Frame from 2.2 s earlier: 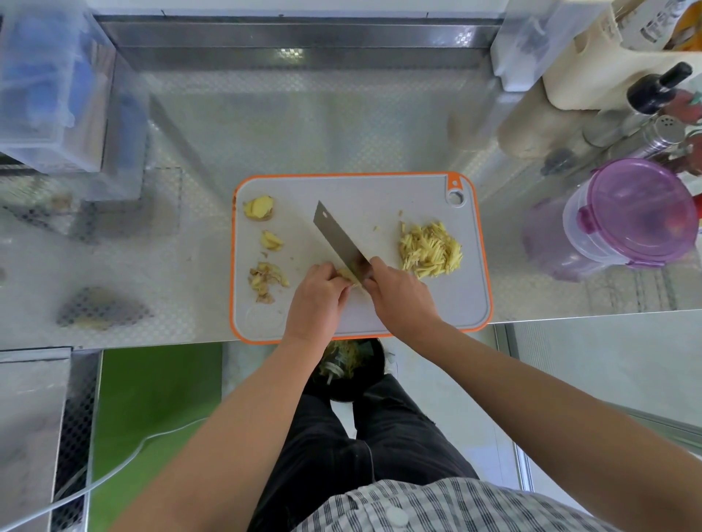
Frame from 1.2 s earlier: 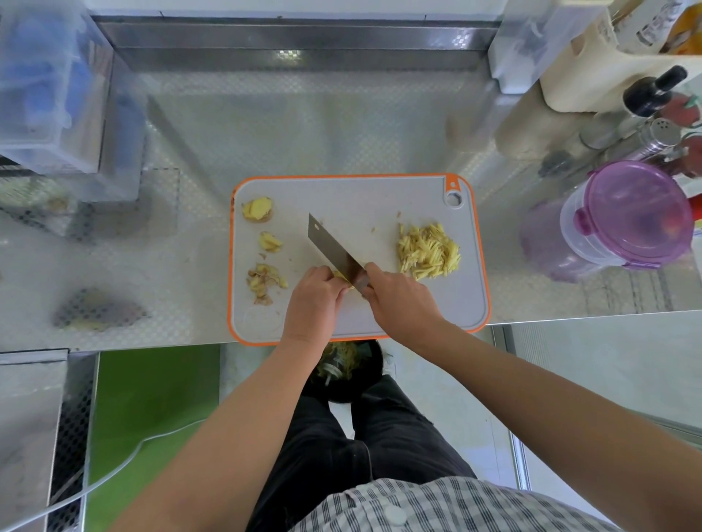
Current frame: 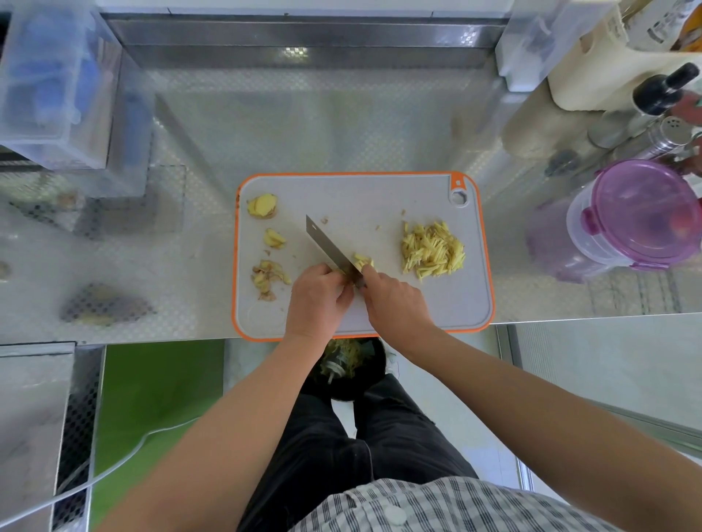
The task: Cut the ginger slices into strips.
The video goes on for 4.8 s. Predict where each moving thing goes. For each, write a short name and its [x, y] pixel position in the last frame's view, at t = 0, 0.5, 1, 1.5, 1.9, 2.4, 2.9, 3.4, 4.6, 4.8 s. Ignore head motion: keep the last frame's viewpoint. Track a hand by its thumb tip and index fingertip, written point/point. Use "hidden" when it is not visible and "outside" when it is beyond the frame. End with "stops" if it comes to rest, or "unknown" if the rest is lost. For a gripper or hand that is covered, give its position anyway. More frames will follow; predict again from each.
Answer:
left hand: [343, 286]/[343, 288] [340, 286]/[338, 290] [343, 282]/[341, 286] [337, 281]/[336, 285] [339, 287]/[341, 290] [339, 295]/[330, 301] [342, 288]/[340, 287] stops
right hand: [372, 287]/[366, 274] [372, 284]/[369, 277] [377, 288]/[372, 283] [368, 286]/[373, 284] [370, 289]/[367, 283] [371, 288]/[373, 287] [365, 283]/[369, 277] [369, 287]/[371, 286] [367, 291]/[364, 285] [370, 295]/[361, 284]

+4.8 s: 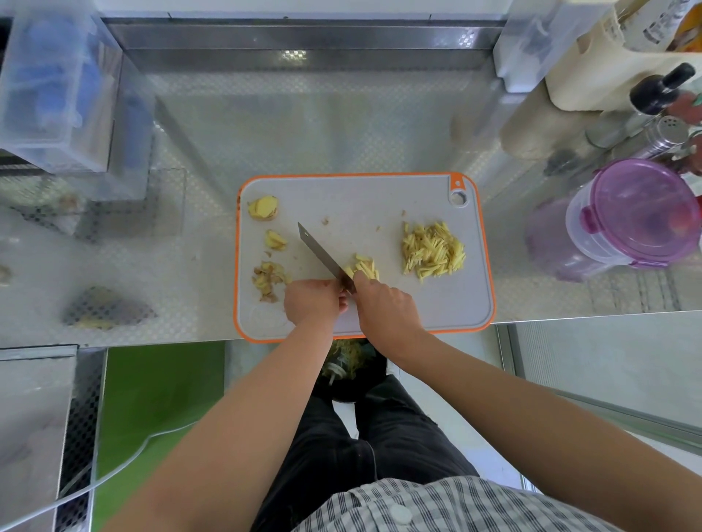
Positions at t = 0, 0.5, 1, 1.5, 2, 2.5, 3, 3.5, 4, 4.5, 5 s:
steel cleaver with black handle: [331, 262] [352, 249] [347, 251] [343, 253] [343, 249] [386, 236] [392, 206] [357, 207] [379, 238] [377, 270] [373, 266]
stack of ginger slices: [362, 269] [362, 270] [362, 270] [362, 270] [375, 257] [430, 240] hidden hidden hidden hidden hidden
stack of ginger slices: [262, 207] [262, 207] [262, 207] [262, 207] [262, 207] [262, 207] [262, 207] [272, 207] [359, 274] [356, 284] [360, 283]
left hand: [338, 282]/[339, 285] [338, 287]/[345, 290] [341, 268]/[346, 288] [342, 271]/[346, 290] [320, 272]/[327, 286] [343, 270]/[343, 267] [308, 230]/[305, 219] [274, 217]/[267, 201] [358, 287]/[357, 267] [356, 295]/[355, 273] [350, 297]/[353, 296]
right hand: [371, 296]/[362, 285] [372, 280]/[383, 282] [369, 284]/[375, 284] [371, 286]/[370, 278] [361, 283]/[369, 284] [398, 266]/[404, 258] [396, 235]/[404, 234] [369, 235]/[378, 239] [393, 265]/[400, 262] [395, 302]/[403, 303] [395, 293]/[399, 290]

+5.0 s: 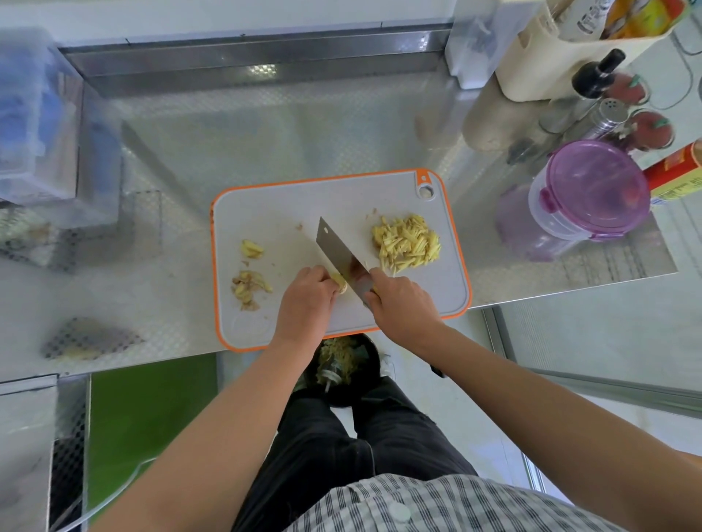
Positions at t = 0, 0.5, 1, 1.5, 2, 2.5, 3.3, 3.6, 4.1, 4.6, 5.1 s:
steel cleaver with black handle: [348, 263] [343, 265] [343, 253] [337, 260] [335, 252] [328, 257] [327, 259] [332, 253] [323, 257] stops
left hand: [330, 297]/[333, 295] [327, 298]/[333, 296] [329, 299]/[332, 298] [326, 300]/[331, 299] [326, 302]/[333, 298] [325, 302]/[333, 297] [327, 302]/[334, 295] [327, 300]/[333, 297] [327, 299]/[332, 298] [327, 296]/[332, 297] [318, 284]/[315, 283]
right hand: [372, 287]/[376, 284] [376, 291]/[371, 284] [363, 281]/[368, 283] [365, 286]/[368, 288] [355, 280]/[362, 282] [357, 285]/[358, 285] [359, 285]/[360, 285] [358, 282]/[363, 285] [350, 284]/[355, 282] [360, 287]/[360, 288] [355, 287]/[353, 285]

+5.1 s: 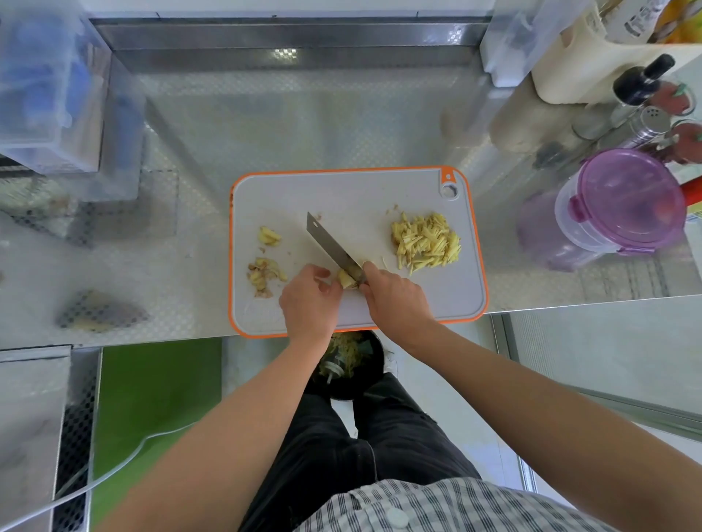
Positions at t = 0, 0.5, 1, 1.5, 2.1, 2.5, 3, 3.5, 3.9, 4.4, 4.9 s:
stack of ginger slices: [348, 277] [348, 278] [346, 278] [345, 278] [344, 277] [351, 270] [354, 267] [357, 268] stops
left hand: [333, 276]/[330, 275] [341, 283]/[341, 287] [343, 285]/[340, 288] [346, 285]/[341, 290] [344, 287]/[340, 289] [346, 285]/[340, 288] [347, 286]/[337, 288] [338, 293]/[331, 294] [336, 295]/[332, 292] [338, 288]/[341, 291] [341, 289]/[340, 290]

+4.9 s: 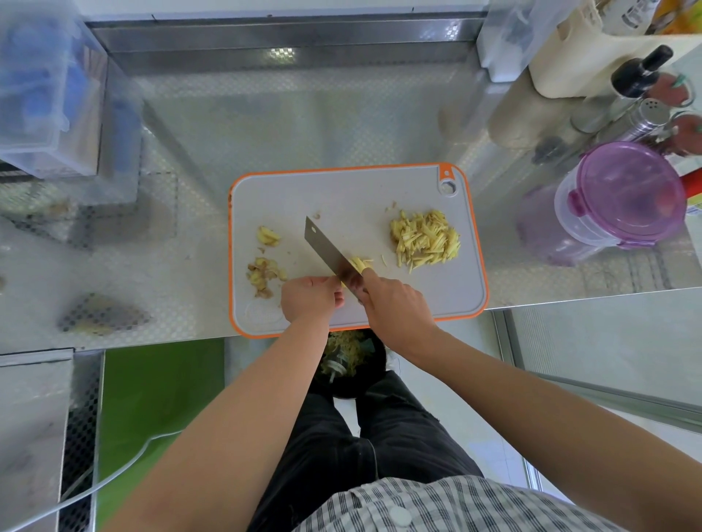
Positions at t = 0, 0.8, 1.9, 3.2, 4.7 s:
steel cleaver with black handle: [336, 259] [352, 240] [390, 219] [366, 232] [456, 203]
stack of ginger slices: [360, 264] hidden [404, 232] hidden hidden
left hand: [341, 287]/[340, 289] [339, 287]/[339, 289] [364, 236]/[374, 259] [348, 229]/[364, 263] [429, 250]/[408, 211]
right hand: [364, 287]/[368, 286] [368, 272]/[376, 274] [412, 264]/[415, 253] [400, 239]/[384, 222] [451, 261]/[466, 265]

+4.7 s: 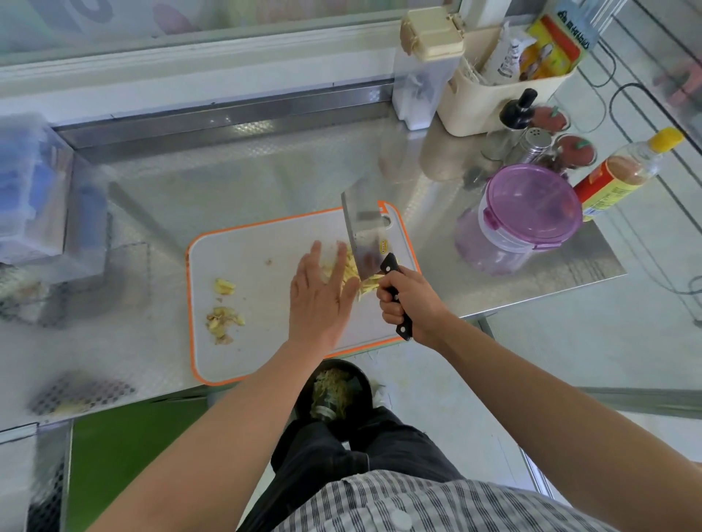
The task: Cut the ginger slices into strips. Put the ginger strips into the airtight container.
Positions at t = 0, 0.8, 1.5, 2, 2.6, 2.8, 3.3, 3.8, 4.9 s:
steel cleaver with black handle: [367, 233] [288, 242] [230, 300] [241, 282] [230, 305] [243, 269] [258, 255] stops
small ginger chunk: [224, 286] hidden hidden hidden [226, 311] stops
airtight container with purple lid: [528, 211] hidden hidden hidden hidden hidden hidden hidden [486, 244]
left hand: [357, 276]/[341, 246] [258, 293]/[262, 284] [237, 332]/[211, 315] [233, 329]/[203, 294] [233, 335]/[212, 315] [227, 331]/[215, 313] [222, 309]/[233, 290] [306, 280]/[289, 302] [453, 248]/[448, 258]
right hand: [382, 283]/[392, 284] [305, 271]/[304, 262] [266, 329]/[259, 312] [273, 312]/[266, 297] [260, 341]/[255, 325] [276, 307]/[265, 286] [283, 305]/[271, 280] [331, 295]/[334, 304] [485, 298]/[486, 260]

